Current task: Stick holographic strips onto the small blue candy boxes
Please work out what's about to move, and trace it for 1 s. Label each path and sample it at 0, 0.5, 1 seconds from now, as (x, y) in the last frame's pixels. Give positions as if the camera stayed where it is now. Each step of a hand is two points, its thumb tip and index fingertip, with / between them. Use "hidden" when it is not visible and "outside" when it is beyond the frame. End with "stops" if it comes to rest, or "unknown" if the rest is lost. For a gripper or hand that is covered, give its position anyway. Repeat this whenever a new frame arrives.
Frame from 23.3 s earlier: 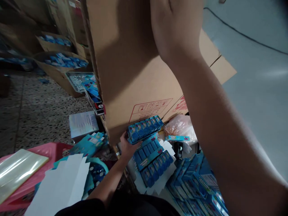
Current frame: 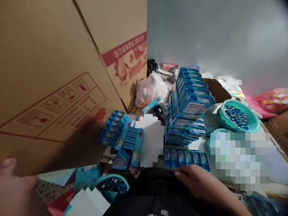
large flattened cardboard carton: hidden (24, 77) (21, 84)
right hand: (173, 173)/(178, 181) (129, 144)/(135, 128) (129, 148)/(127, 131)

